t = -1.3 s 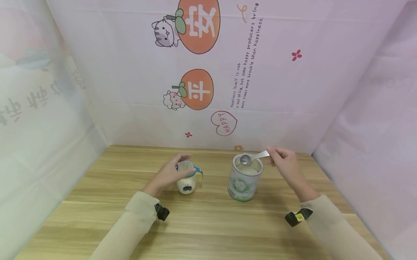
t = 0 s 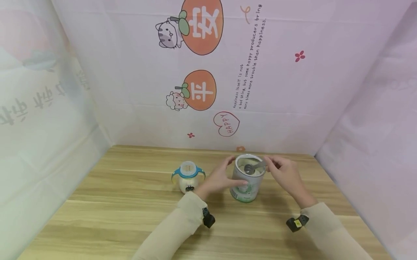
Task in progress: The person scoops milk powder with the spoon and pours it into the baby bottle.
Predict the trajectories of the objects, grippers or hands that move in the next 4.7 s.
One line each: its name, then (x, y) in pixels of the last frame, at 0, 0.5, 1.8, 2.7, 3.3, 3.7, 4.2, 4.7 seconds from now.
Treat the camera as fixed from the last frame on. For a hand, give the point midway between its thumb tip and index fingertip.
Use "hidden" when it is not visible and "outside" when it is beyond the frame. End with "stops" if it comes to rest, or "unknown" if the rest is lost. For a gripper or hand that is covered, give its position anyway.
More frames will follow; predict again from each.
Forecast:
metal measuring spoon: (256, 166) (255, 167) (247, 168) (247, 169) (249, 170) (253, 168) stops
left hand: (246, 168) (254, 169) stops
right hand: (268, 160) (264, 162) (252, 169) (251, 172) (257, 167) (260, 162) (265, 159) (266, 160)

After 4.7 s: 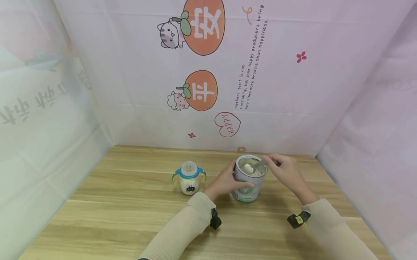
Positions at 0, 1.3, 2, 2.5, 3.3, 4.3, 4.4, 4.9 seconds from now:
metal measuring spoon: (255, 165) (257, 161) (251, 157) (241, 154) (223, 155) (202, 157) (201, 158) (198, 160)
left hand: (253, 171) (253, 171) (240, 164) (226, 161) (199, 164) (198, 170) stops
right hand: (267, 161) (274, 158) (270, 154) (258, 150) (240, 150) (218, 154) (216, 154) (210, 156)

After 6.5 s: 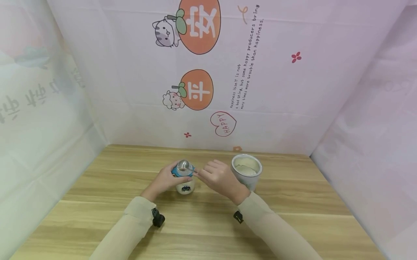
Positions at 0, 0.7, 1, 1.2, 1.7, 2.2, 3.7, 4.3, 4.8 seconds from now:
metal measuring spoon: (190, 168) (190, 168) (191, 167) (192, 165) (196, 159) (203, 156) (242, 155) (250, 160) (251, 166)
left hand: (193, 169) (193, 170) (193, 170) (193, 170) (193, 170) (193, 170) (219, 160) (243, 166) (246, 166)
right hand: (201, 175) (201, 174) (202, 172) (204, 169) (211, 162) (218, 154) (257, 152) (265, 157) (263, 159)

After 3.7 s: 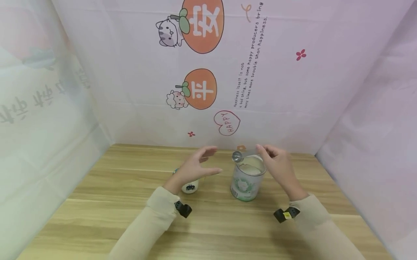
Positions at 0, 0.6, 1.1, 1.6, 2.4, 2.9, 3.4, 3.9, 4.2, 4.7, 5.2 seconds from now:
metal measuring spoon: (246, 154) (254, 159) (256, 165) (253, 166) (248, 166) (247, 168) (247, 169) (249, 167) (252, 166) (253, 163) (256, 162)
left hand: (223, 159) (247, 165) (250, 165) (254, 165) stops
right hand: (261, 151) (270, 156) (267, 158) (261, 158) (256, 160) (249, 161) (249, 169) (255, 165) (259, 160) (264, 157) (269, 158)

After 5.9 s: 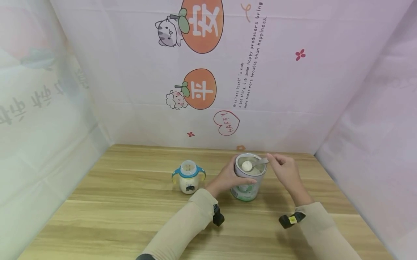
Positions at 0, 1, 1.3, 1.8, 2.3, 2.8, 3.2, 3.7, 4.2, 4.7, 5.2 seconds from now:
metal measuring spoon: (255, 163) (255, 162) (255, 161) (251, 157) (241, 156) (229, 154) (219, 154) (208, 155) (201, 156) (198, 158) (195, 163)
left hand: (254, 168) (255, 167) (254, 167) (247, 164) (232, 158) (212, 154) (199, 156) (195, 167) (196, 170) stops
right hand: (271, 157) (272, 158) (272, 157) (270, 155) (259, 151) (245, 147) (236, 148) (228, 151) (220, 152) (211, 154) (206, 160)

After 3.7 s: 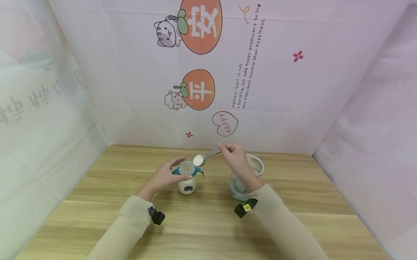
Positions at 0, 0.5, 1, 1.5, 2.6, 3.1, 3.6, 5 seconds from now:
metal measuring spoon: (207, 155) (199, 157) (196, 159) (193, 163) (193, 167) (192, 167) (193, 168) (203, 160)
right hand: (226, 151) (218, 153) (209, 155) (204, 161) (202, 174) (202, 173) (202, 173) (216, 155)

